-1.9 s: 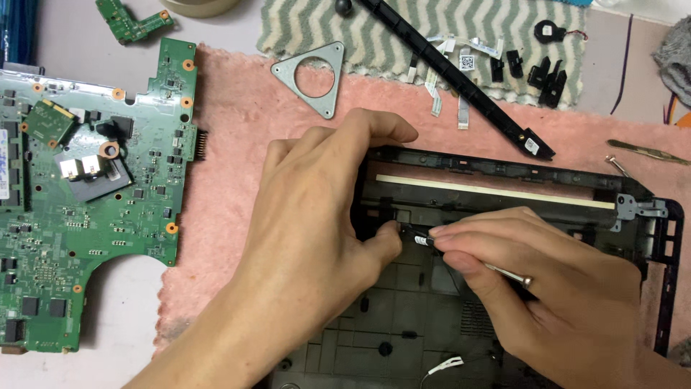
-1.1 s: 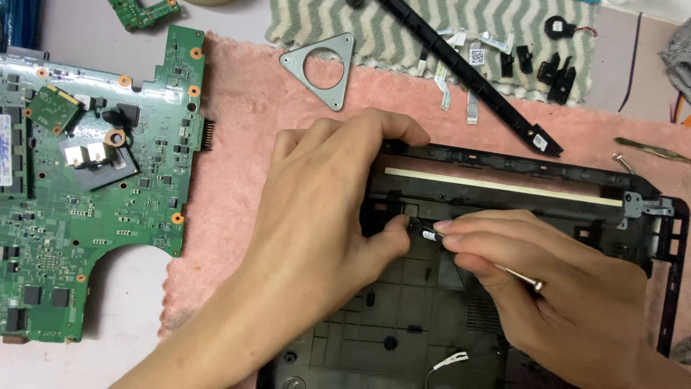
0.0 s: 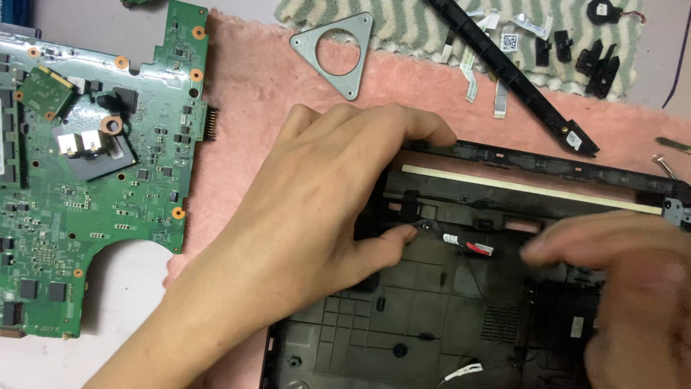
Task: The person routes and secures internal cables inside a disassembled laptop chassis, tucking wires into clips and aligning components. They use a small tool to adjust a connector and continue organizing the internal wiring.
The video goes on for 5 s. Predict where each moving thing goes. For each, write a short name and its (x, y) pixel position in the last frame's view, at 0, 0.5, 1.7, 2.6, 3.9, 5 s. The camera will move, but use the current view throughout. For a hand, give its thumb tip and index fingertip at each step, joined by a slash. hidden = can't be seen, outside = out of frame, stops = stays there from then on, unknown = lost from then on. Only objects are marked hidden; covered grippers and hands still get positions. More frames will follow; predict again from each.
thin silver precision screwdriver: (512, 316) (492, 309) (515, 289) (526, 264) (504, 303) (519, 284)
left hand: (403, 243)/(438, 147) (401, 241)/(432, 147) (414, 240)/(437, 101) (412, 235)/(441, 101) (421, 235)/(455, 94) (420, 232)/(440, 94)
right hand: (671, 255)/(575, 250) (484, 284)/(513, 297) (464, 285)/(471, 197) (474, 248)/(485, 202) (505, 289)/(482, 239) (477, 248)/(476, 249)

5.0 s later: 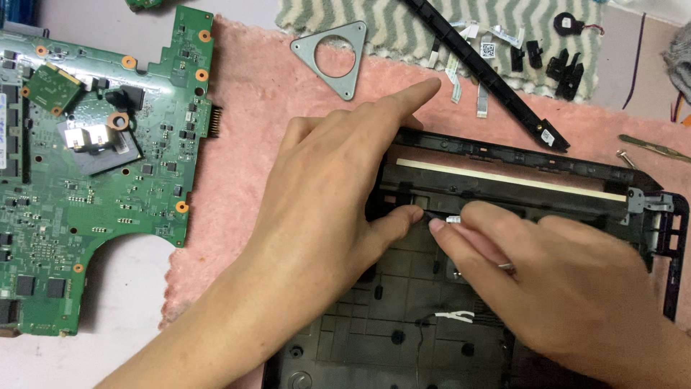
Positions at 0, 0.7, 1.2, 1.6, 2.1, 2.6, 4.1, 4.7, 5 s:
black cable with red wires and white connector: (445, 218) (445, 221) (463, 221) (469, 224) (441, 231) (427, 246) (445, 225) (424, 228) (426, 229)
thin silver precision screwdriver: (505, 267) (450, 273) (582, 304) (570, 278) (518, 290) (488, 283) (520, 294) (460, 283) (460, 283)
left hand: (415, 219)/(432, 89) (410, 221)/(430, 86) (416, 223)/(437, 88) (428, 222)/(444, 99) (457, 233)/(480, 125) (461, 231)/(474, 147) (401, 246)/(364, 249) (408, 256)/(377, 254) (411, 255)/(381, 252)
right hand: (466, 236)/(465, 238) (484, 253)/(437, 215) (560, 286)/(543, 255) (542, 261)/(534, 237) (469, 292)/(483, 265) (488, 278)/(467, 236) (510, 301)/(479, 242) (448, 287)/(432, 236) (446, 279)/(430, 249)

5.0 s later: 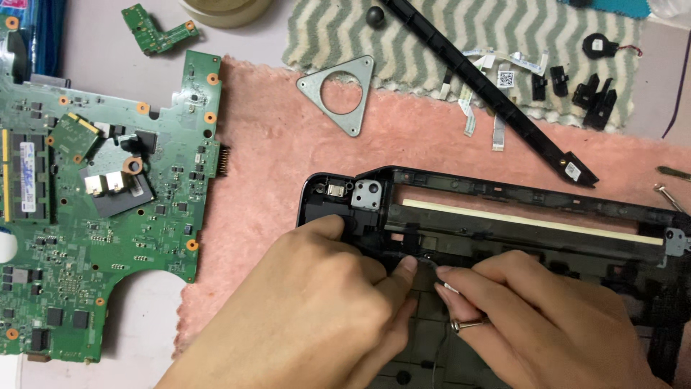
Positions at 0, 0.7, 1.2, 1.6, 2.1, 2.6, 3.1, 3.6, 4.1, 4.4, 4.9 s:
black cable with red wires and white connector: (434, 267) (426, 270) (425, 270) (424, 270) (424, 269) (424, 270) (426, 274) (434, 276) (454, 284) stops
thin silver precision screwdriver: (471, 324) (466, 344) (469, 339) (470, 337) (469, 335) (451, 345) (459, 342) (461, 331) (576, 202) (649, 121) (673, 71)
small black plastic bracket: (585, 92) (585, 92) (585, 92) (585, 92) (585, 92) (585, 92) (585, 92) (585, 92) (585, 92) (585, 92) (631, 65)
left hand: (414, 301)/(385, 292) (324, 195)/(262, 231) (312, 165)/(276, 183) (316, 166)/(281, 185) (323, 168)/(317, 178) (333, 168)/(330, 170) (347, 173)/(339, 171) (347, 172)/(341, 174) (347, 178)/(351, 174) (354, 187)/(364, 179) (368, 200)/(362, 194)
right hand: (456, 319)/(440, 285) (448, 309)/(444, 296) (445, 311)/(439, 292) (449, 295)/(444, 294) (444, 310)/(440, 287) (441, 311)/(434, 287) (443, 318)/(443, 301) (418, 326)/(446, 298) (591, 250)/(583, 239) (642, 117)/(646, 91) (676, 59)/(651, 42)

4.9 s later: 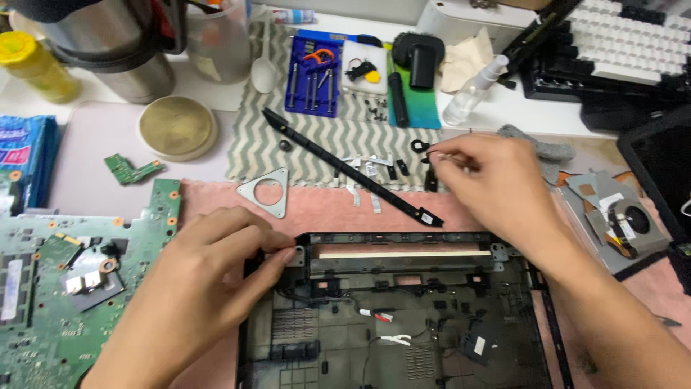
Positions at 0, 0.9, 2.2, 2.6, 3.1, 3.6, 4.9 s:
thin silver precision screwdriver: (459, 161) (426, 202) (463, 186) (474, 194) stops
small black plastic bracket: (430, 162) (364, 207) (323, 245) (342, 300) outside outside outside
blue and grey toothbrush: (667, 321) (667, 321) (667, 321) (667, 321) (609, 327) outside outside
left hand: (289, 255)/(286, 253) (313, 257)/(315, 246) (328, 257)/(330, 249) (352, 326)/(351, 296) outside outside outside
right hand: (440, 159)/(431, 151) (376, 213)/(373, 210) (463, 191)/(448, 181) (537, 188)/(529, 180) (625, 344)/(621, 328) outside outside

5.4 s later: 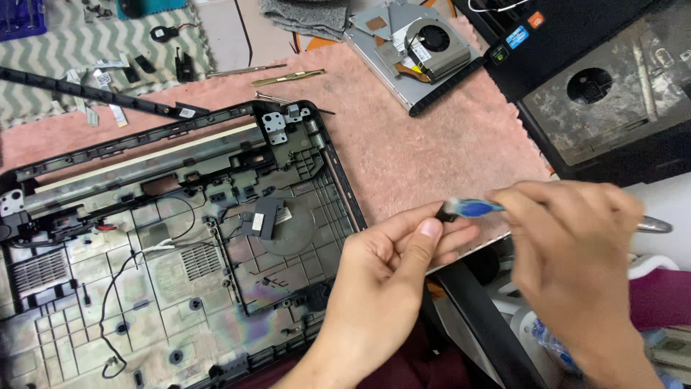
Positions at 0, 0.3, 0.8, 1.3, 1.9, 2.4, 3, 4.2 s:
black cable with red wires and white connector: (89, 228) (89, 228) (89, 228) (89, 228) (89, 228) (89, 228) (89, 228) (67, 234)
small black plastic bracket: (446, 213) (439, 213) (430, 221) (233, 228) (88, 263) (39, 279) (47, 217) (60, 222)
blue and grey toothbrush: (518, 210) (515, 219) (502, 211) (435, 137) (462, 149) (462, 149) (462, 149) hidden
left hand: (436, 228)/(454, 205) (443, 236)/(461, 196) (419, 224)/(443, 225) (215, 253)/(245, 209) (74, 279)/(86, 223) outside outside (40, 253)/(55, 224)
right hand: (511, 215)/(491, 205) (502, 236)/(478, 213) (513, 230)/(475, 211) (426, 151)/(411, 134) (124, 271)/(78, 256) (72, 295)/(69, 278) (50, 218)/(59, 214) (90, 213)/(59, 219)

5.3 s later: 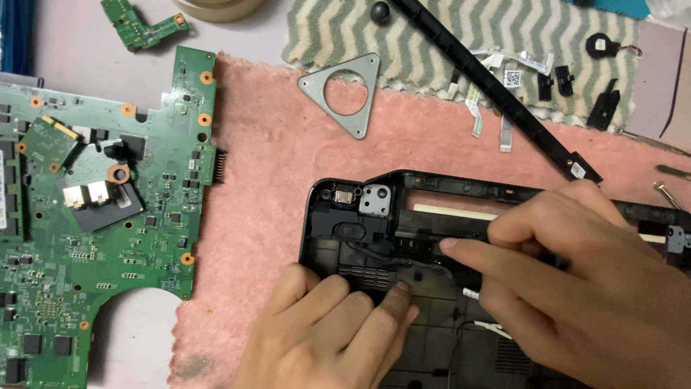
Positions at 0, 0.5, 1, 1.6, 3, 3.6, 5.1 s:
small black plastic bracket: (419, 245) (410, 244) (405, 246) (412, 246) (401, 245) (405, 247) (409, 245)
left hand: (412, 296)/(396, 290) (416, 302)/(401, 290) (419, 300)/(403, 287) (419, 303)/(403, 288) (417, 304)/(401, 302) (420, 302)/(400, 309) (414, 303)/(380, 330)
right hand: (493, 263)/(444, 246) (484, 275)/(427, 246) (480, 279)/(417, 244) (465, 259)/(453, 247) (500, 224)/(409, 233) (504, 230)/(414, 232) (508, 227)/(424, 238)

